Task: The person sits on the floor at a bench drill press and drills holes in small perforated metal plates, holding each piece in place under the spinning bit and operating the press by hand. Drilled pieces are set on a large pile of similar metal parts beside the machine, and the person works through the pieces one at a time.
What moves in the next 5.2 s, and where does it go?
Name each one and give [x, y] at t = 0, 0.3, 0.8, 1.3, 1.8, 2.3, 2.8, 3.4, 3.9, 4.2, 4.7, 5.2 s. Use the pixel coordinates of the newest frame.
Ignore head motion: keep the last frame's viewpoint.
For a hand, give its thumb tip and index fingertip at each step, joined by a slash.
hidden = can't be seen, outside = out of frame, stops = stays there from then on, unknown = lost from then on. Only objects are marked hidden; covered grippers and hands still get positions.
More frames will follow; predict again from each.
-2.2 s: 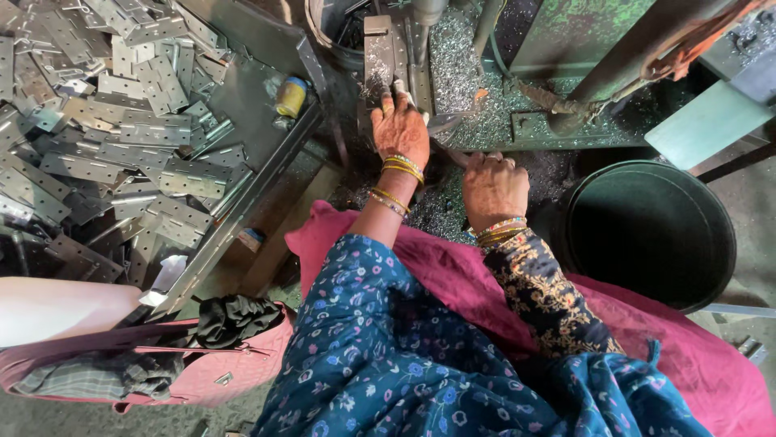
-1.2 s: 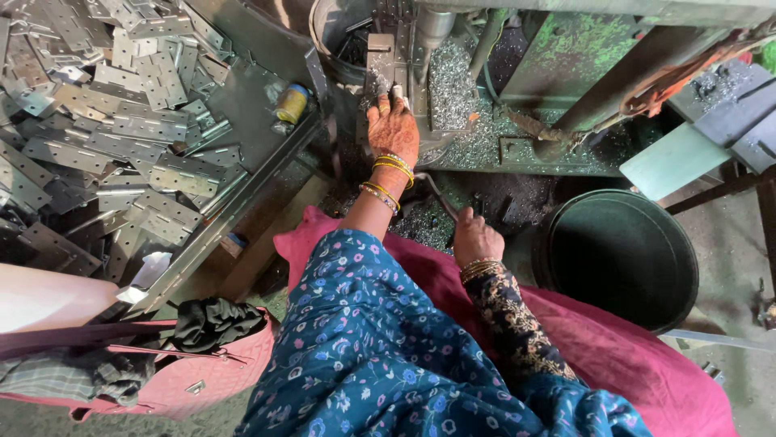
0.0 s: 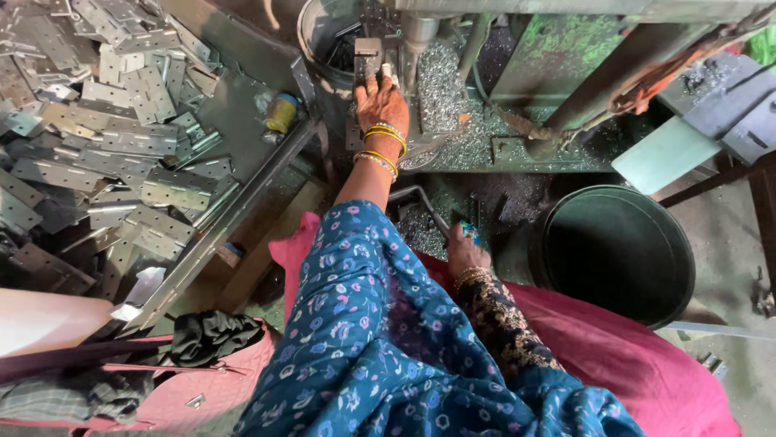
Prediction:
bent metal drill press lever: [434, 215] [433, 192] [437, 196] [434, 196] [434, 193] [433, 198] [433, 197] [431, 210] [436, 204] [436, 207] [441, 198] [440, 199]
perforated steel hinge: [390, 67] [393, 106] [413, 102] [395, 99] [395, 110] [390, 96] [386, 82] [383, 73] [384, 72] [381, 70] hidden hidden
perforated steel hinge: [198, 147] [198, 147] [198, 147] [198, 147] [198, 147] [198, 147] [198, 147] [198, 147] [198, 147] [198, 147] [198, 147] [186, 120]
left hand: [396, 90]/[391, 84] [403, 153]/[390, 126] [437, 140]/[429, 115] [390, 132]/[391, 115] [403, 140]/[389, 140] [405, 125]/[395, 123] [401, 115]/[392, 111] [394, 109]/[388, 106] [399, 93]/[388, 88] [399, 93]/[391, 90] [312, 138]/[306, 118] [207, 113]/[209, 116]
right hand: [451, 242]/[457, 237] [455, 210]/[458, 210] [459, 216]/[460, 210] [457, 218]/[459, 212] [456, 214]/[459, 210] [459, 224]/[461, 216] [456, 227]/[460, 224] [451, 237]/[455, 229] [455, 230]/[459, 226] [455, 230]/[461, 222] [461, 231]/[469, 214] [460, 232]/[470, 215]

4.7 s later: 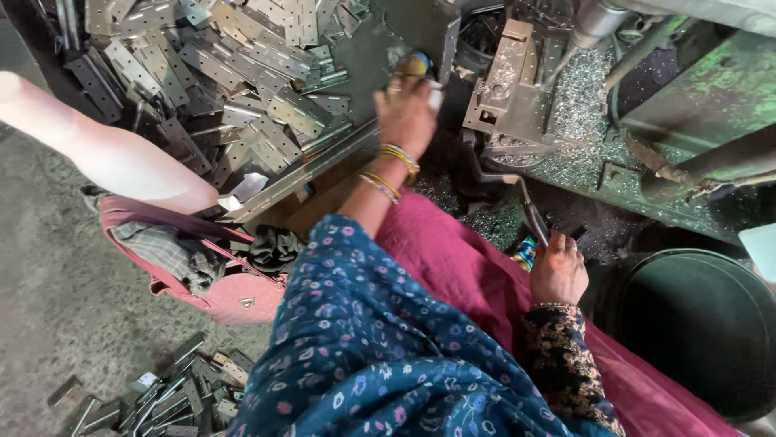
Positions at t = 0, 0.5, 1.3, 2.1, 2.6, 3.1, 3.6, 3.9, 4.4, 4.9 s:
bent metal drill press lever: [530, 209] [530, 210] hidden [511, 220] [511, 219] [516, 213] [517, 206] [517, 195] [520, 198] [510, 217]
perforated steel hinge: [323, 83] [324, 55] [546, 156] [522, 99] [525, 87] [530, 71] [535, 67] [526, 138] [521, 118] [525, 97]
left hand: [427, 107]/[429, 86] [340, 55]/[340, 57] [517, 144]/[535, 129] [517, 130]/[511, 121] [521, 116]/[513, 103] [519, 99]/[516, 92] [523, 105]/[522, 92] [503, 142]/[514, 127] [505, 145]/[499, 133] [518, 129]/[512, 113]
right hand: [538, 249]/[553, 234] [537, 249]/[555, 236] [557, 182]/[594, 154] [525, 253]/[529, 245] [526, 247]/[530, 241] [533, 241]/[538, 238] [532, 237]/[538, 234] [518, 225]/[536, 219] [526, 228]/[541, 221] [525, 243]/[530, 238]

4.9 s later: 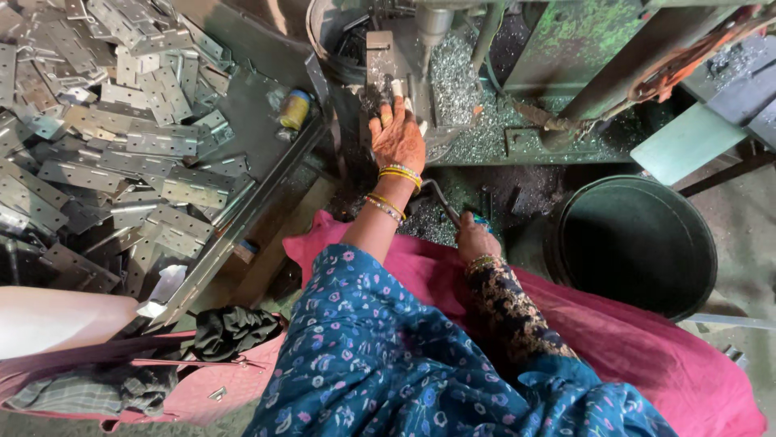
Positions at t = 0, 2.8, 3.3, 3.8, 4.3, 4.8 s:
bent metal drill press lever: [445, 204] [476, 162] [476, 162] [476, 162] [450, 175] [442, 204]
perforated steel hinge: [194, 189] [180, 177] [192, 194] [244, 169] [403, 110] [403, 94]
left hand: [416, 126]/[405, 113] [216, 191]/[157, 174] [191, 200]/[140, 188] [240, 175]/[227, 153] [423, 148]/[409, 129] [413, 128]/[400, 109]

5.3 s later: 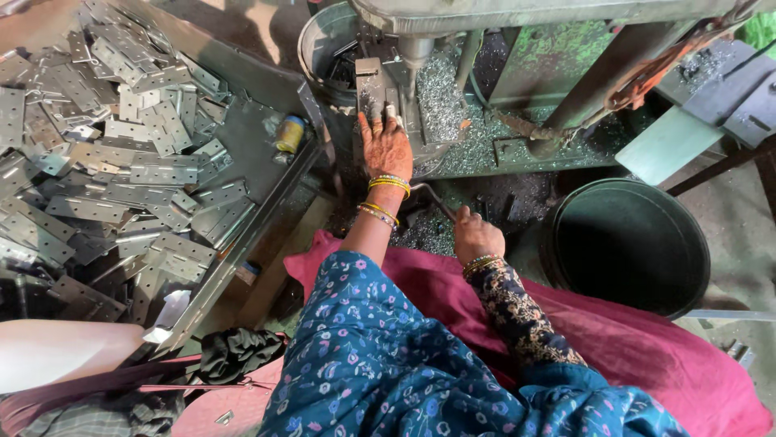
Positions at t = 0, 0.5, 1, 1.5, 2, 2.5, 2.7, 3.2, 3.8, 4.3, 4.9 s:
bent metal drill press lever: [440, 204] [441, 203] [439, 217] [435, 202] [438, 200] [440, 218] [442, 202] [443, 218] [447, 210] [455, 208] [464, 200]
perforated steel hinge: [394, 104] [391, 96] [390, 86] [410, 157] [394, 127] [396, 117] [395, 107] [391, 95] [388, 93] [375, 109] hidden
perforated steel hinge: [222, 194] [222, 194] [222, 194] [222, 194] [222, 194] [222, 194] [222, 194] [222, 194] [222, 194] [222, 194] [216, 165]
left hand: [400, 135]/[394, 123] [400, 122]/[392, 116] [400, 107]/[390, 94] [402, 177]/[400, 157] [406, 150]/[395, 142] [407, 144]/[396, 136] [406, 133]/[397, 127] [400, 120]/[393, 115] [403, 112]/[395, 108] [383, 126]/[377, 113] [237, 159]/[235, 159]
right hand: [462, 224]/[468, 222] [456, 231]/[466, 222] [452, 240]/[462, 226] [448, 224]/[459, 214] [450, 223]/[461, 214] [449, 236]/[460, 230] [455, 231]/[466, 223] [451, 238]/[462, 227] [451, 231]/[466, 224] [458, 235]/[470, 231] [462, 221]/[479, 213]

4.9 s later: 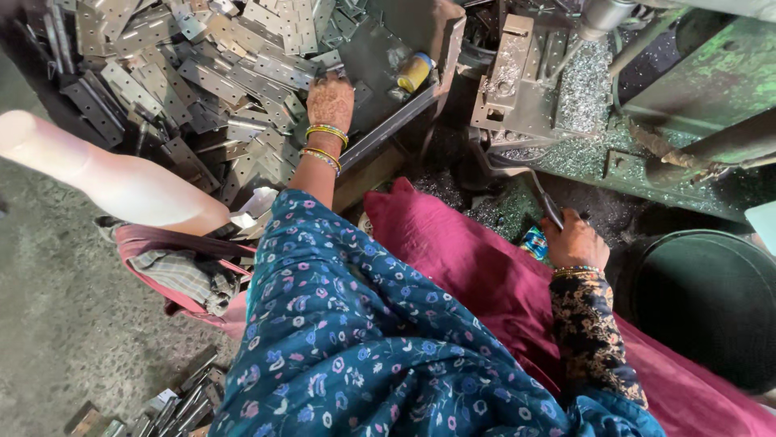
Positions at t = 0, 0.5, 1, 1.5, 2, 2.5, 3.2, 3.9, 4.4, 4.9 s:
bent metal drill press lever: [546, 200] [543, 199] [532, 196] [530, 190] [523, 201] [517, 208] [524, 194] [526, 187] [531, 191] [518, 209]
perforated steel hinge: [330, 80] [340, 81] [477, 102] [526, 98] [526, 84] [534, 73] [532, 55] [523, 138] [528, 110] [528, 91]
left hand: [344, 83]/[341, 81] [351, 84]/[350, 80] [451, 91]/[455, 71] [521, 134]/[512, 127] [520, 123]/[510, 111] [523, 102]/[517, 83] [520, 85]/[516, 77] [503, 141]/[512, 122] [521, 131]/[507, 117] [519, 120]/[513, 109]
right hand: [543, 220]/[562, 219] [542, 221]/[561, 217] [538, 221]/[550, 215] [540, 219]/[550, 217] [530, 237]/[540, 231] [522, 236]/[536, 229] [527, 229]/[541, 227] [525, 213]/[542, 208] [530, 218]/[547, 211] [515, 225]/[529, 233]

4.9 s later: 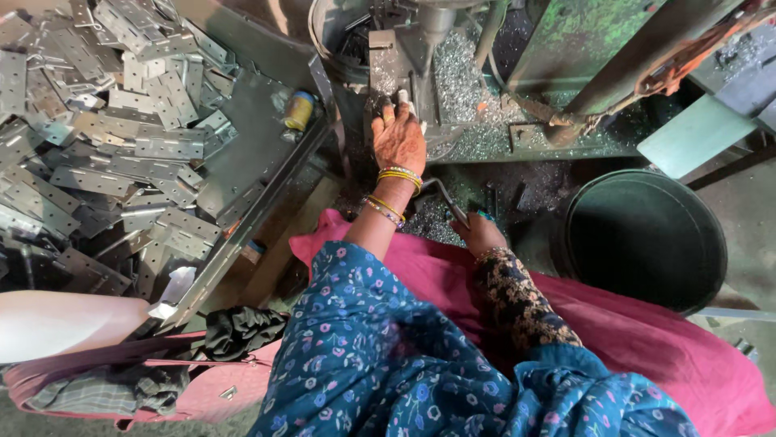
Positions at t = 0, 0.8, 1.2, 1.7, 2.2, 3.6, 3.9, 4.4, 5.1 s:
bent metal drill press lever: [451, 203] [452, 202] [455, 196] [458, 196] [470, 183] [461, 197] [444, 198] [443, 197] [452, 195]
perforated steel hinge: [411, 97] [402, 74] [402, 62] [397, 63] hidden hidden hidden hidden hidden
left hand: [419, 123]/[411, 114] [413, 101]/[405, 91] [420, 89]/[412, 86] [415, 83]/[406, 76] [277, 119]/[265, 103] [230, 156]/[238, 129] [215, 151]/[219, 123] [231, 159]/[194, 131] [270, 175]/[223, 131]
right hand: [453, 219]/[469, 221] [454, 216]/[472, 223] [456, 208]/[478, 216] [460, 209]/[480, 215] [472, 205]/[494, 209] [463, 218]/[485, 221] [450, 220]/[467, 224] [445, 216]/[463, 221] [455, 216]/[474, 219]

